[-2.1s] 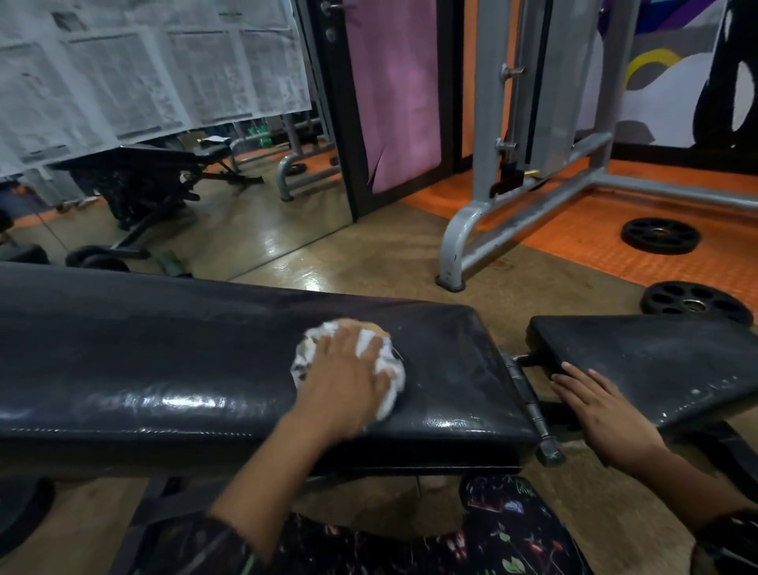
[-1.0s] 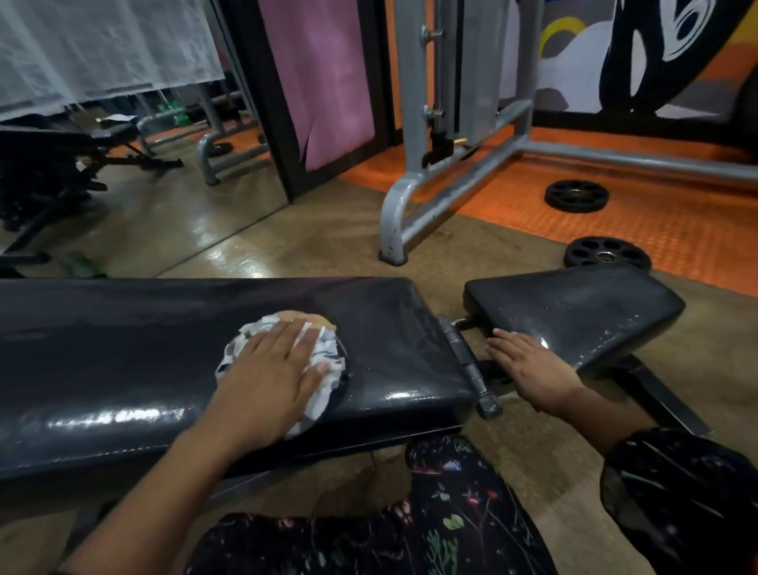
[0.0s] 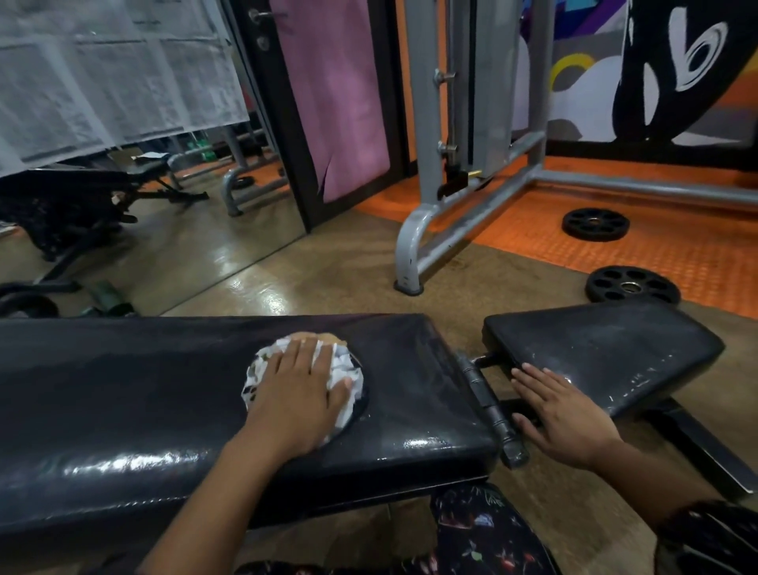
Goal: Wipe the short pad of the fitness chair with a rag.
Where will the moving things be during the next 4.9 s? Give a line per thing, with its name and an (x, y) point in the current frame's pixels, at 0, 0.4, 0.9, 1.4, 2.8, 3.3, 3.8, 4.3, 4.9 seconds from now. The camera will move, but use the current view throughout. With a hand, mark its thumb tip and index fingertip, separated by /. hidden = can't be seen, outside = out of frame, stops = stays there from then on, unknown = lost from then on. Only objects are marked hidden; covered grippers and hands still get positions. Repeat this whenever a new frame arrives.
white patterned rag: (304, 384) (312, 346) (295, 352) (303, 339) (358, 375) (327, 369) (308, 380) (321, 408) (284, 380)
left hand: (346, 381)/(330, 336) (349, 337)/(335, 311) (332, 346)/(332, 322) (335, 337)/(345, 318) (386, 378)/(400, 353) (351, 375)/(370, 349) (330, 388)/(360, 357) (345, 417)/(371, 381) (319, 386)/(332, 351)
right hand: (516, 414)/(524, 389) (528, 395)/(531, 384) (522, 400)/(523, 386) (523, 400)/(525, 384) (525, 406)/(525, 381) (523, 406)/(521, 379) (528, 404)/(526, 378) (527, 399)/(522, 368) (524, 398)/(522, 379)

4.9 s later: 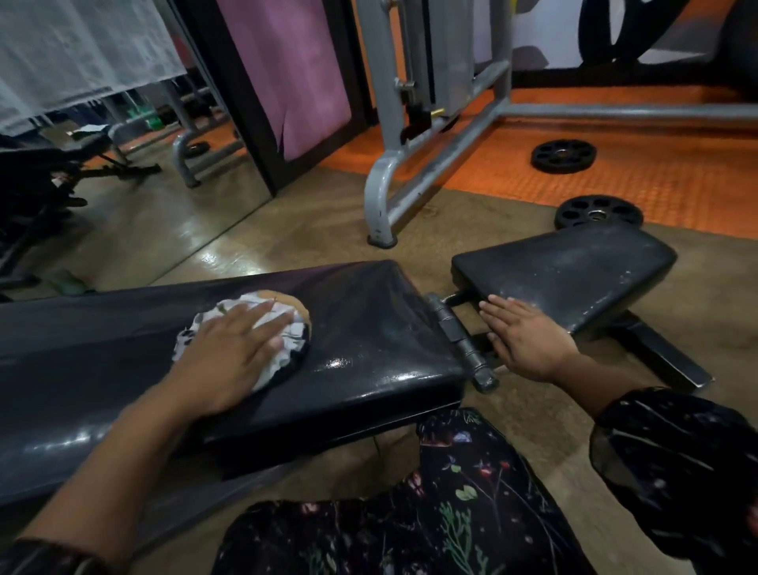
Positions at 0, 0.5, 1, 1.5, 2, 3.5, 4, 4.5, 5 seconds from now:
white patterned rag: (244, 340) (277, 349) (270, 370) (286, 369) (322, 381) (375, 362) (369, 310) (376, 297) (388, 278)
left hand: (279, 341)/(293, 308) (310, 345)/(322, 316) (297, 373)/(318, 331) (314, 379)/(325, 328) (342, 396)/(366, 349) (400, 365)/(414, 330) (387, 305)/(399, 286) (396, 290)/(405, 275) (400, 270)/(406, 260)

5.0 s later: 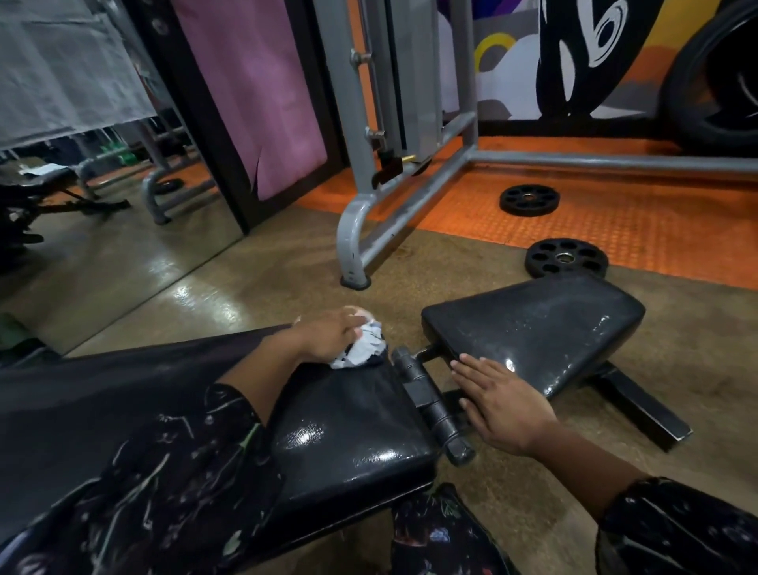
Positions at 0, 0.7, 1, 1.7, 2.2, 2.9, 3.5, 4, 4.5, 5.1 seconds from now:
white patterned rag: (349, 338) (377, 386) (348, 366) (385, 442) (388, 423) (388, 445) (375, 443) (445, 460) (497, 388) (516, 364)
left hand: (362, 330)/(370, 317) (398, 386)/(409, 371) (370, 362)/(375, 341) (414, 435)/(415, 394) (419, 418)/(420, 387) (410, 442)/(421, 405) (392, 386)/(395, 359) (439, 396)/(436, 367) (455, 403)/(454, 387) (449, 400)/(440, 370)
right hand: (463, 401)/(459, 376) (461, 400)/(457, 375) (461, 401)/(455, 371) (463, 406)/(459, 381) (466, 406)/(462, 379) (461, 408)/(458, 383) (385, 405)/(376, 365) (437, 440)/(421, 440) (466, 428)/(458, 389) (494, 367)/(491, 337)

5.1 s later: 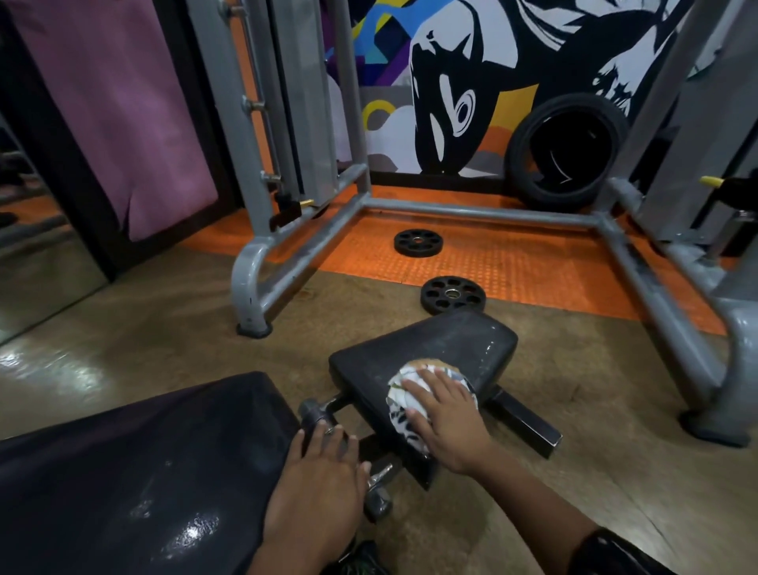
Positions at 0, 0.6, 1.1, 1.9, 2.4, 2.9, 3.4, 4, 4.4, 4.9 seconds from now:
white patterned rag: (429, 402) (438, 391) (434, 387) (468, 403) (464, 393) (452, 392) (428, 388) (384, 381) (403, 368) (406, 354)
left hand: (369, 455)/(358, 421) (367, 446)/(356, 411) (363, 444)/(351, 411) (367, 452)/(353, 424) (364, 451)/(351, 425) (364, 452)/(350, 427) (342, 430)/(330, 410) (328, 428)/(314, 404) stops
right hand: (409, 409)/(403, 378) (418, 397)/(409, 370) (412, 392)/(408, 364) (454, 401)/(448, 372) (452, 391)/(444, 365) (433, 392)/(426, 366) (408, 391)/(398, 367) (359, 384)/(356, 358) (381, 367)/(380, 348) (385, 352)/(384, 337)

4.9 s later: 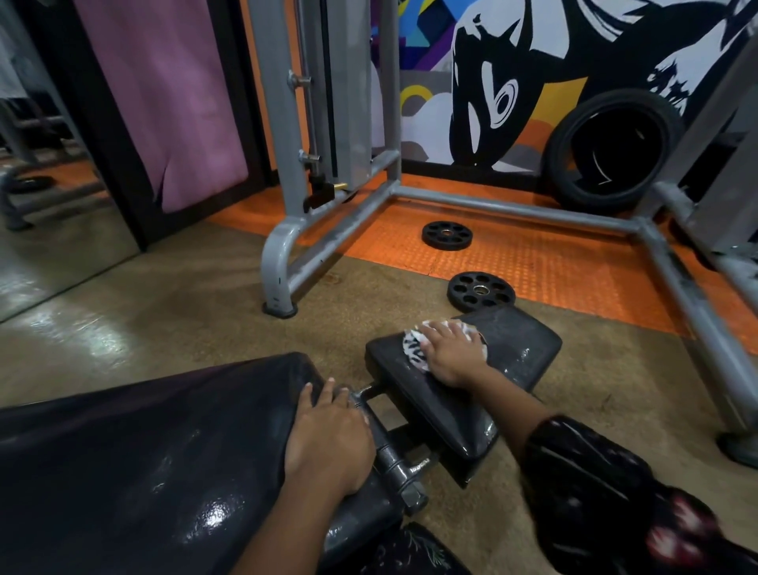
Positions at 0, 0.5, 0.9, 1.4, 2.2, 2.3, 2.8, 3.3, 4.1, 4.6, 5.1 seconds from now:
white patterned rag: (443, 345) (430, 360) (426, 372) (428, 369) (412, 357) (423, 367) (426, 362) (422, 359) (450, 343) (471, 336) (489, 333)
left hand: (369, 412)/(355, 389) (369, 415)/(354, 392) (365, 409)/(344, 368) (357, 414)/(338, 373) (353, 413)/(334, 370) (356, 414)/(339, 369) (362, 411)/(344, 368) (359, 410)/(342, 368) stops
right hand: (423, 341)/(420, 326) (412, 356)/(407, 337) (414, 372)/(404, 347) (418, 365)/(411, 343) (391, 357)/(386, 336) (411, 370)/(395, 349) (416, 360)/(399, 346) (414, 361)/(397, 348) (429, 342)/(423, 326) (448, 332)/(444, 318) (468, 330)/(462, 315)

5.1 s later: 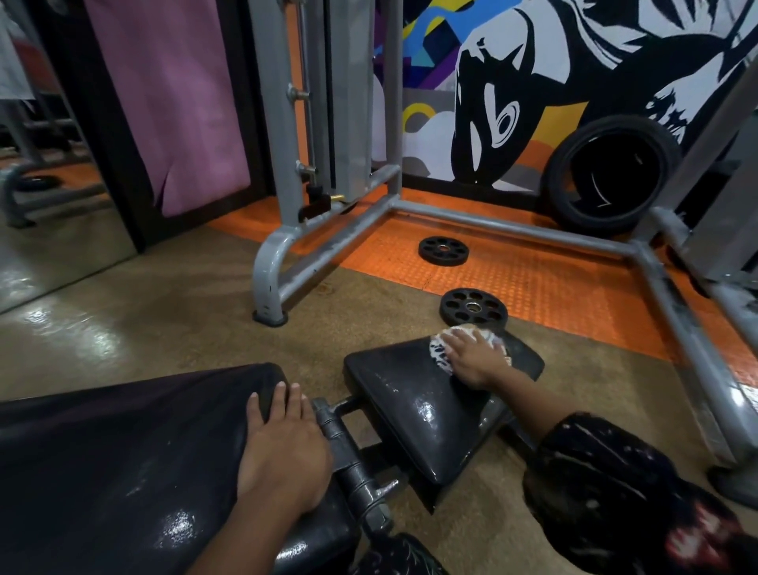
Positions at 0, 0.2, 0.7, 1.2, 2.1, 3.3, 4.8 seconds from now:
white patterned rag: (469, 351) (477, 373) (489, 359) (485, 387) (500, 384) (500, 360) (499, 366)
left hand: (323, 425)/(307, 381) (333, 422)/(311, 379) (445, 468)/(381, 388) (445, 457)/(387, 384) (446, 469)/(388, 392) stops
right hand: (448, 347)/(443, 332) (468, 370)/(456, 350) (472, 359)/(467, 340) (476, 390)/(466, 364) (491, 384)/(482, 360) (478, 358)/(473, 340) (476, 362)/(473, 343)

